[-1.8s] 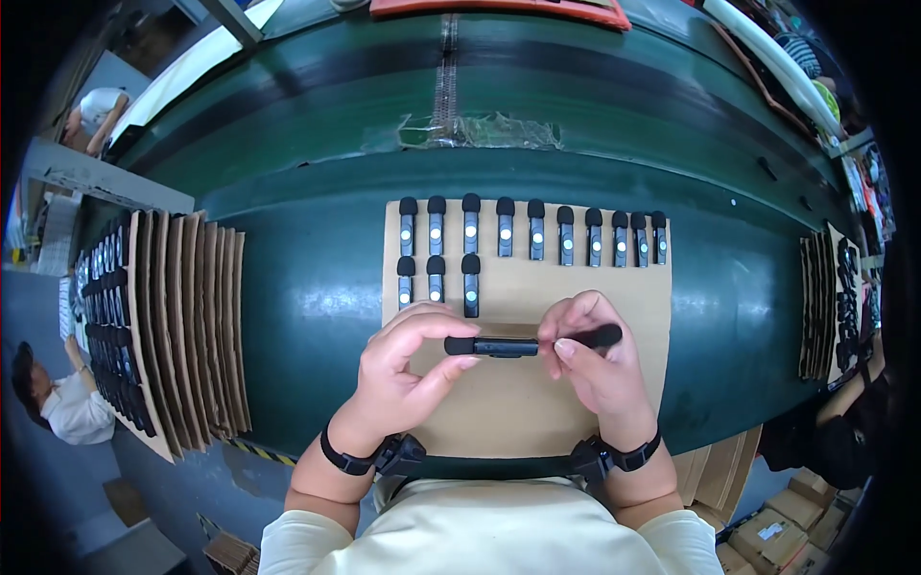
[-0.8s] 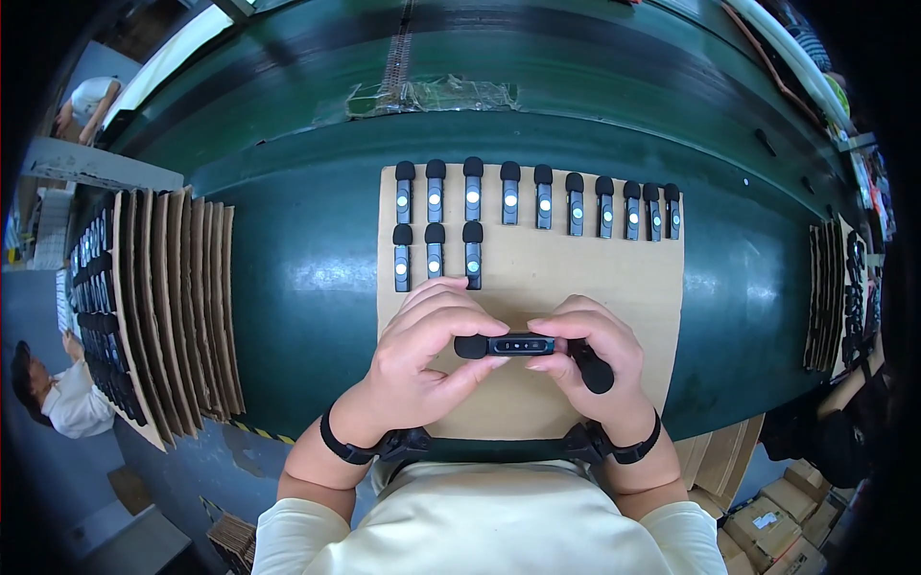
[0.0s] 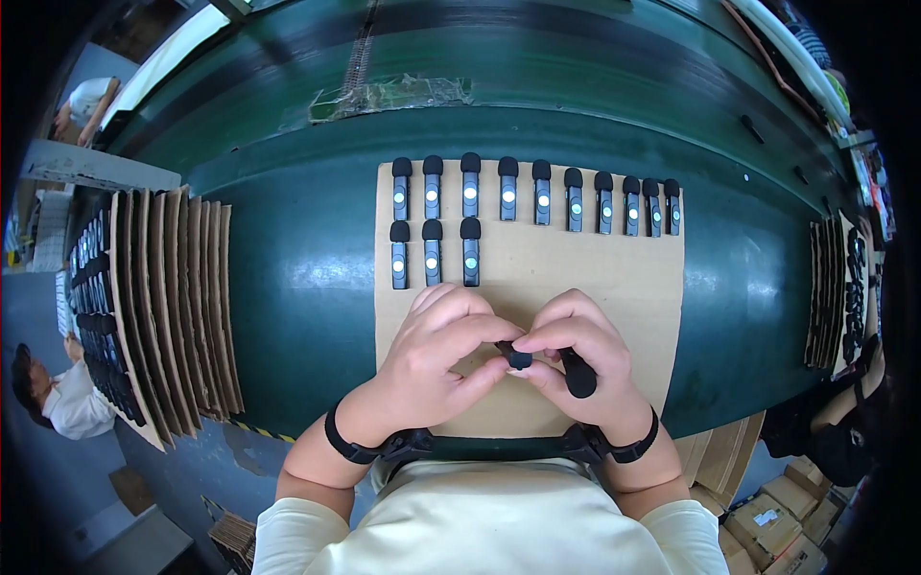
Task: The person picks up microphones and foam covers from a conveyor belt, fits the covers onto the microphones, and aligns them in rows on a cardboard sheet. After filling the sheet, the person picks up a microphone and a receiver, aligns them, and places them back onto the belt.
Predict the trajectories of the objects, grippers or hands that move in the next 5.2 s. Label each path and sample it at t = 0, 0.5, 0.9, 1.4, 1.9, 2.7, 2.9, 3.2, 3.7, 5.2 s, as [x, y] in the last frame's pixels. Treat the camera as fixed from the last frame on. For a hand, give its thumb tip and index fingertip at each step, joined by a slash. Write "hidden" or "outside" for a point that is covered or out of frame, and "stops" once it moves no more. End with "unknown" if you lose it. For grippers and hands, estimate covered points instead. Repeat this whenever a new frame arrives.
black microphone with foam cover: [514, 354] [497, 277] [505, 278] [506, 254] stops
black microphone with foam cover: [576, 369] [606, 289] [603, 288] [601, 288] [550, 328] [531, 326] [530, 328] [524, 324] [522, 329] [540, 276]
left hand: [496, 360]/[512, 335] [481, 297]/[495, 271] [489, 317]/[503, 287] [491, 299]/[504, 266] [528, 358]/[543, 328] [507, 340]/[497, 313] [509, 342]/[499, 314] [511, 341]/[508, 308] [508, 343]/[508, 313] [507, 348]/[497, 336]
right hand: [514, 369]/[523, 343] [562, 267]/[563, 265] [560, 267]/[559, 265] [558, 269]/[557, 265] [515, 338]/[522, 290] [526, 347]/[535, 313] [524, 351]/[533, 316] [526, 344]/[535, 308] [530, 340]/[535, 310] [548, 311]/[547, 290]

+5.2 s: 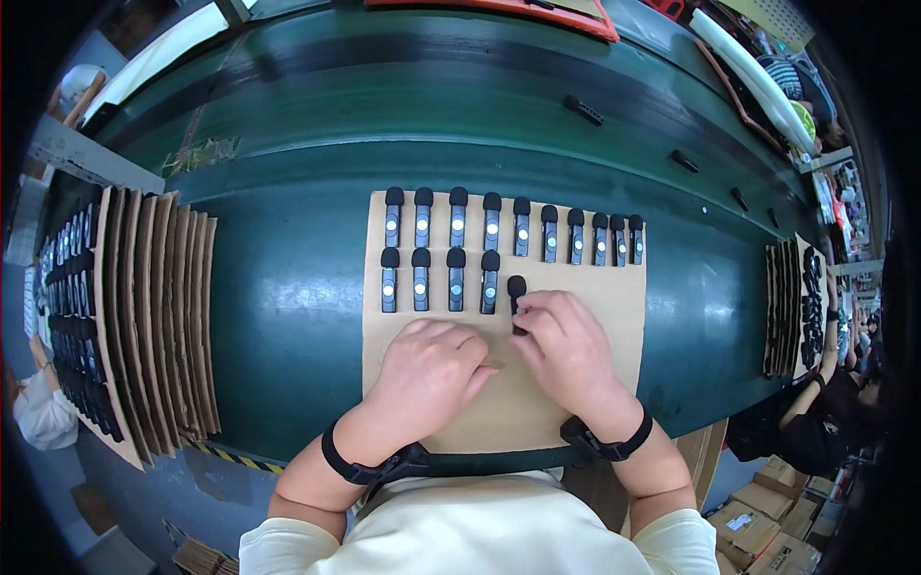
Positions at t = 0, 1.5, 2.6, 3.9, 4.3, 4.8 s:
black microphone with foam cover: [583, 109] [532, 97] [508, 353] [510, 362] [549, 304] [545, 293]
left hand: [486, 371]/[478, 359] [488, 376]/[475, 369] [491, 373]/[485, 336] [496, 375]/[498, 344] [488, 384]/[488, 360] [487, 388]/[489, 364]
right hand: [525, 336]/[525, 316] [548, 108]/[553, 99] [530, 362]/[531, 332] [523, 373]/[525, 352] [559, 337]/[558, 323] [553, 330]/[551, 315]

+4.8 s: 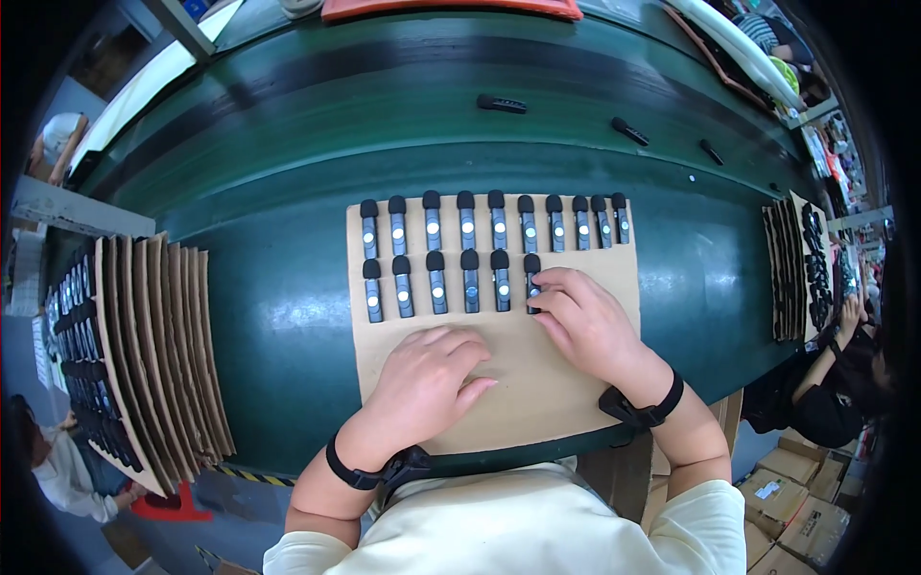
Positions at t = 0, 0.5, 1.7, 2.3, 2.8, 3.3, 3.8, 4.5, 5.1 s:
black microphone with foam cover: [502, 103] [502, 103] [408, 216] [506, 356] [504, 360] [505, 363] [516, 352] [561, 299] [562, 279]
black microphone with foam cover: [629, 131] [629, 131] [433, 190] [580, 370] [587, 359] [584, 357] [585, 379] [584, 342] [586, 331]
left hand: [486, 384]/[484, 359] [484, 380]/[480, 357] [495, 370]/[483, 339] [483, 371]/[478, 334] [483, 375]/[483, 346] [482, 377]/[479, 356] [485, 369]/[486, 342] [486, 386]/[487, 358] [492, 382]/[495, 350]
right hand: [545, 319]/[541, 304] [596, 209]/[597, 186] [458, 199]/[448, 188] [522, 363]/[519, 335] [506, 376]/[510, 344] [503, 380]/[507, 344] [517, 370]/[514, 342] [569, 335]/[570, 315] [566, 328]/[563, 299]

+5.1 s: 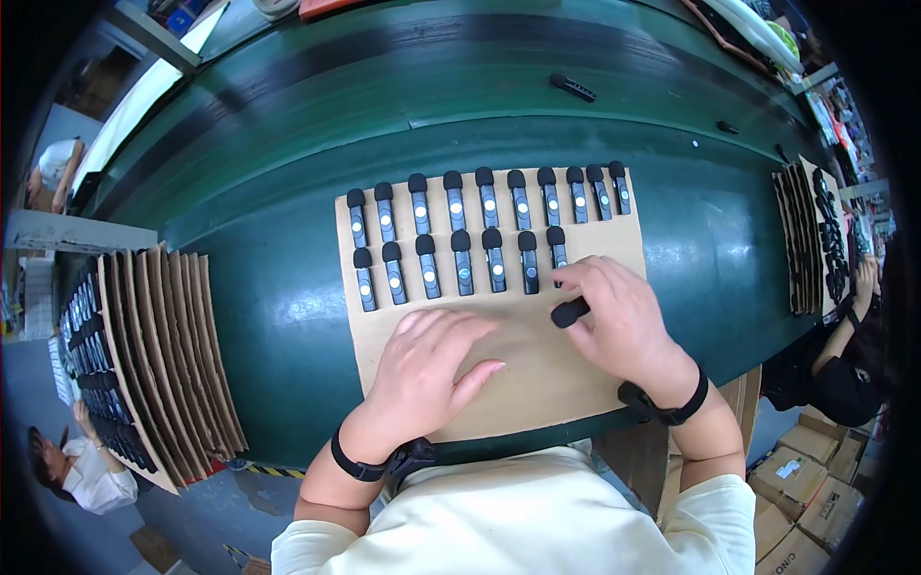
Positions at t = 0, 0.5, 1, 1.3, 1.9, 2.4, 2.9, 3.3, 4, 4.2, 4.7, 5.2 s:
black microphone with foam cover: [573, 310] [494, 343] [493, 344] [490, 346] [480, 349] [478, 353] [473, 349] [502, 348] [588, 274] [585, 257] stops
black microphone with foam cover: [727, 128] [727, 128] [727, 128] [727, 128] [727, 128] [727, 128] [727, 128] [727, 128] [727, 128] [727, 128] [727, 128] [598, 90]
left hand: [492, 367]/[492, 334] [477, 361]/[462, 329] [484, 362]/[473, 329] [478, 360]/[471, 333] [479, 362]/[469, 334] [480, 364]/[470, 339] [482, 365]/[465, 336] [491, 365]/[481, 334] [493, 378]/[487, 354] [492, 379]/[486, 355] [446, 380]/[439, 358] [302, 153]/[297, 148]
right hand: [568, 308]/[562, 276] [497, 364]/[491, 326] [497, 359]/[496, 324] [496, 361]/[495, 327] [499, 360]/[493, 328] [497, 362]/[490, 334] [497, 363]/[490, 340] [516, 359]/[511, 334] [601, 311]/[597, 296] [601, 293]/[594, 279] [638, 186]/[635, 164] [609, 105]/[606, 91]

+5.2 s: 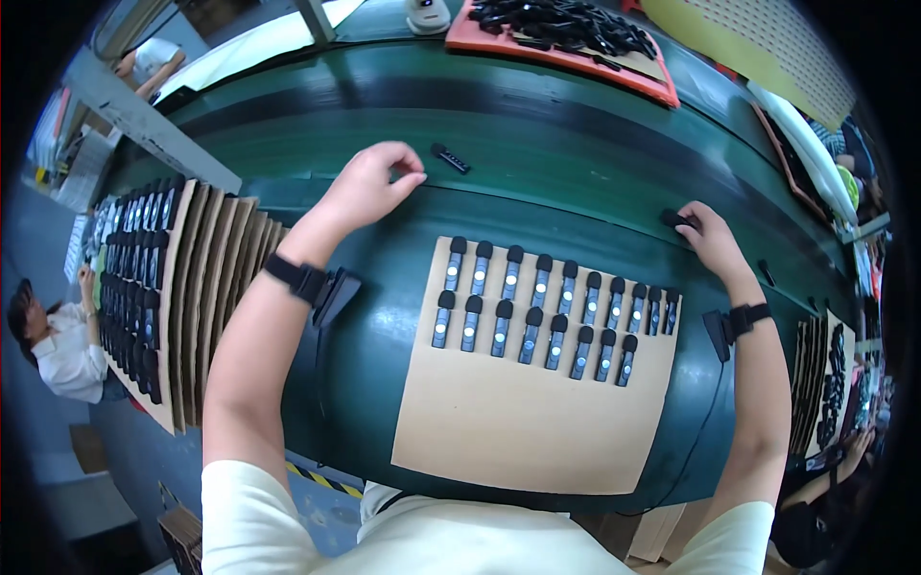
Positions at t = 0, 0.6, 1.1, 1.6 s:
black microphone with foam cover: [450, 158] [414, 148] [509, 369] [499, 405]
black microphone with foam cover: [681, 220] [587, 393] [616, 413] [619, 405]
left hand: [419, 178]/[415, 172] [408, 163]/[405, 149] [503, 387]/[509, 353] [507, 417]/[511, 390]
right hand: [681, 230]/[683, 217] [586, 398]/[594, 372] [580, 410]/[595, 384] [569, 423]/[584, 397]

